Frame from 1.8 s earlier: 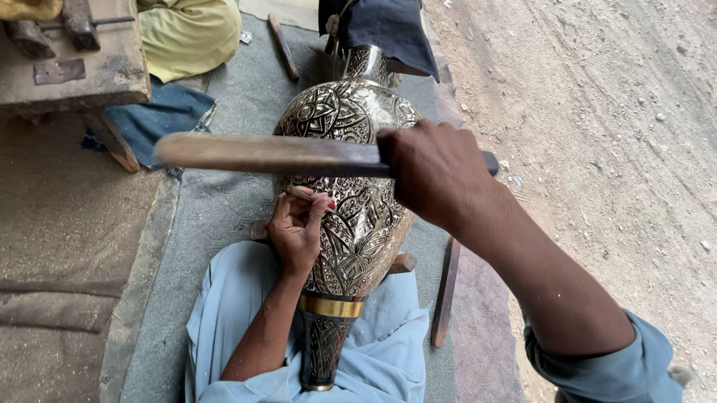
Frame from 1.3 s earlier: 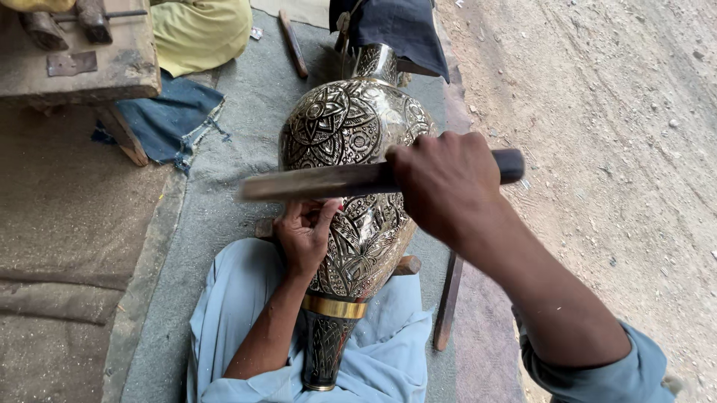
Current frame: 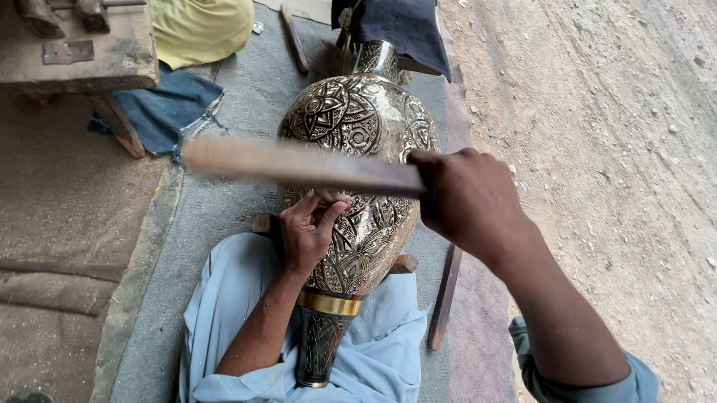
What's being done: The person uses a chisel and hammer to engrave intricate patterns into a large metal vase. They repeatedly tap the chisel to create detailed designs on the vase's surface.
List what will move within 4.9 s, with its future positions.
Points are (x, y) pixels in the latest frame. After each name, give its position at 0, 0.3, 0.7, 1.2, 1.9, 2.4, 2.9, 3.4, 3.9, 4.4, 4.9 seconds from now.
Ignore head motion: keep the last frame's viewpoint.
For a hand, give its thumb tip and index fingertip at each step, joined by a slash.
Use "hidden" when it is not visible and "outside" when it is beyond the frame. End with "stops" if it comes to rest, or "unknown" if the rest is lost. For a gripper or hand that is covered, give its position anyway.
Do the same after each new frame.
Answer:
long wooden mallet stick: (347, 172) (393, 179) (421, 199) (411, 197) (392, 184) (434, 205) (413, 186) (418, 185) (430, 186) (426, 206) (440, 206)
small metal chisel: (328, 198) (330, 192) (333, 200) (337, 209) (335, 204) (347, 208) (347, 213) (350, 212) (349, 213) (348, 213) (354, 219)
left hand: (342, 201)/(342, 198) (343, 204)/(340, 193) (347, 211)/(341, 198) (351, 210)/(349, 205) (349, 213)/(347, 205) (357, 219)/(353, 210) (358, 222)/(358, 214) (358, 222)/(360, 207) (359, 223)/(359, 215) (357, 226)/(356, 216) (363, 230)/(360, 222)
right hand: (431, 186)/(414, 180) (453, 188)/(446, 196) (466, 194)/(453, 199) (463, 200)/(457, 211) (457, 205)/(446, 206) (476, 218)/(476, 225) (449, 218)/(440, 208) (442, 236)/(434, 220) (455, 228)/(451, 220) (462, 245)/(454, 230) (446, 248)/(443, 243)

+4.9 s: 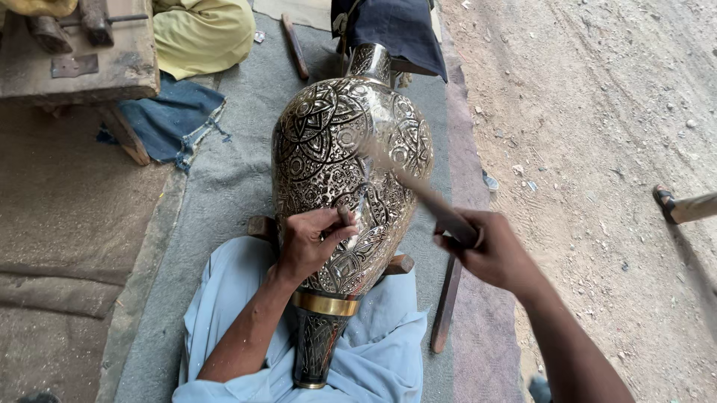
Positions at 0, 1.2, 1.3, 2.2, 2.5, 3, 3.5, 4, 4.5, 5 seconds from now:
long wooden mallet stick: (431, 201) (462, 185) (432, 216) (471, 202) (440, 218) (425, 214) (440, 225) (457, 260) (444, 254) (464, 244)
small metal chisel: (346, 216) (348, 220) (346, 216) (351, 219) (355, 222) (353, 224) (358, 228) (286, 176) (378, 200) (383, 203)
left hand: (355, 227)/(352, 219) (356, 230)/(355, 218) (355, 229)/(355, 217) (358, 232)/(357, 218) (359, 233)/(358, 219) (359, 238)/(357, 222) (361, 244)/(359, 225) (301, 181)/(296, 171) (381, 215)/(388, 193) (380, 215)/(390, 200)
right hand: (437, 242)/(435, 238) (431, 221)/(435, 209) (469, 233)/(458, 227) (446, 232)/(446, 225) (466, 251)/(460, 224) (443, 246)/(442, 228) (436, 253)/(434, 244) (431, 270)/(440, 270) (418, 278)/(437, 285) (437, 261)/(444, 261)

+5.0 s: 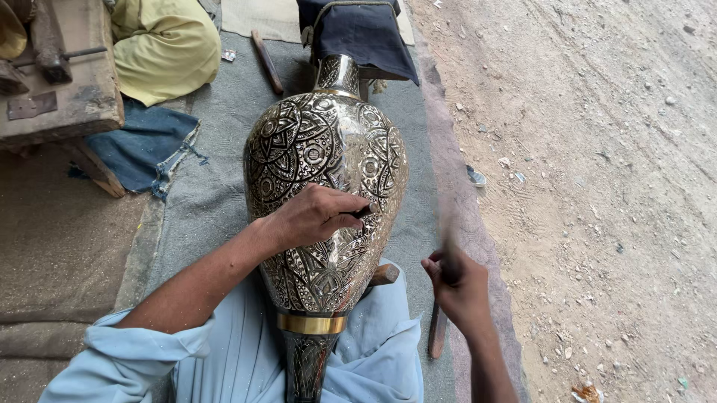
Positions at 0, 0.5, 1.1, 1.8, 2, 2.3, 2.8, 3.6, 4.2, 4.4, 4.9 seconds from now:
long wooden mallet stick: (450, 244) (449, 245) (461, 249) (414, 248) (420, 247) (485, 251) (415, 241) (414, 247) (419, 246) (418, 248) (426, 259)
small metal chisel: (363, 212) (370, 213) (371, 220) (368, 220) (372, 222) (369, 227) (372, 225) (366, 227) (361, 232) (364, 233) (338, 168)
left hand: (361, 224)/(369, 208) (367, 230)/(375, 216) (364, 233)/(378, 219) (363, 236)/(374, 222) (362, 237)/(373, 224) (363, 239)/(374, 224) (359, 238)/(373, 225) (355, 239)/(372, 228) (354, 244)/(365, 232) (352, 246)/(367, 236) (347, 180)/(339, 174)
right hand: (425, 264)/(432, 262) (412, 267)/(416, 262) (417, 268)/(420, 264) (419, 285)/(429, 274) (420, 280)/(427, 271) (427, 265)/(432, 259) (424, 277)/(427, 265) (432, 284)/(436, 266) (415, 278)/(426, 271) (423, 278)/(429, 266) (417, 274)/(425, 274)

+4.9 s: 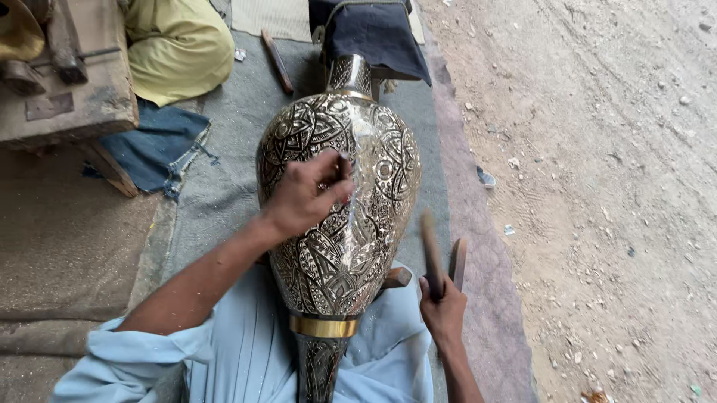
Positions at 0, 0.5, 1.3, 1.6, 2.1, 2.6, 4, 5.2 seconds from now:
long wooden mallet stick: (432, 261) (429, 226) (421, 191) (476, 181) (421, 197) (480, 192) (500, 207) (432, 249)
small metal chisel: (345, 170) (370, 182) (375, 185) (374, 186) (375, 187) (372, 193) (375, 209) (374, 218)
left hand: (354, 182)/(346, 177) (370, 198)/(374, 183) (373, 202)/(372, 189) (373, 204)/(374, 190) (372, 206)/(372, 194) (370, 211)/(373, 197) (369, 224)/(377, 211) (365, 224)/(375, 210)
right hand: (423, 276)/(431, 276) (433, 255)/(441, 250) (444, 232)/(444, 225) (432, 220)/(434, 216) (443, 240)/(443, 234) (436, 221)/(438, 221) (436, 244)/(440, 242) (452, 291)/(453, 262)

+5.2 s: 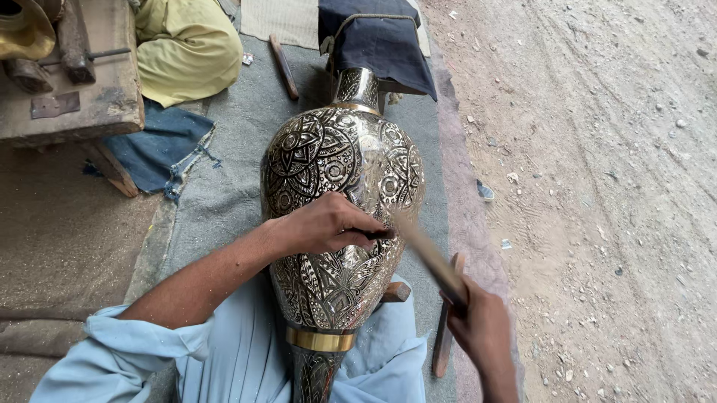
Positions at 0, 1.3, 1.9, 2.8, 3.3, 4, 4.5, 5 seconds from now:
long wooden mallet stick: (435, 264) hidden hidden hidden hidden hidden (483, 349) (513, 306)
small metal chisel: (380, 234) (242, 247) (247, 248) (233, 246) (227, 200) (227, 207) (227, 215) (265, 212)
left hand: (370, 240)/(381, 226) (248, 240)/(248, 246) (255, 246)/(249, 243) (241, 240)/(240, 247) (234, 196)/(231, 202) (246, 129)/(236, 113) (224, 199)/(223, 195) (268, 206)/(263, 198)
right hand: (454, 307)/(455, 278) (474, 336)/(484, 330) (491, 314)/(498, 307) (499, 321)/(508, 315) unknown

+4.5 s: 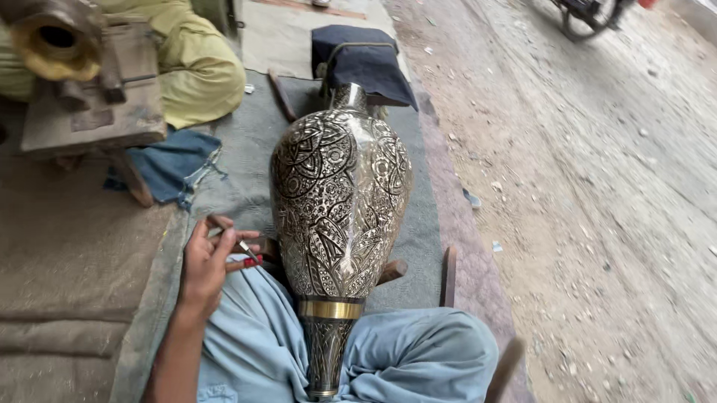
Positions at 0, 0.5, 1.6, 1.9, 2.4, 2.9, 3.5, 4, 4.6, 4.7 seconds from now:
long wooden mallet stick: (504, 375) (537, 333) (442, 283) (438, 281) (435, 300) (468, 315) (431, 289) (507, 322) (481, 323) (416, 304)
small metal chisel: (236, 241) (276, 240) (373, 265) (372, 267) (373, 269) (375, 278) (373, 275) (369, 282) (366, 285) (366, 288)
left hand: (233, 225)/(232, 220) (279, 233)/(274, 225) (367, 285)/(382, 263) (366, 285)/(379, 267) (366, 289)/(373, 268) (366, 293)/(379, 277) (365, 289)/(378, 275) (362, 296)/(377, 280) (358, 298)/(376, 284) (356, 298)/(373, 286)
right hand: (519, 369)/(529, 365) (502, 371)/(522, 370) (450, 316)/(455, 299) (445, 323)/(449, 305) (448, 334)/(452, 322) (440, 333)/(444, 322) (438, 336)/(446, 327) stops

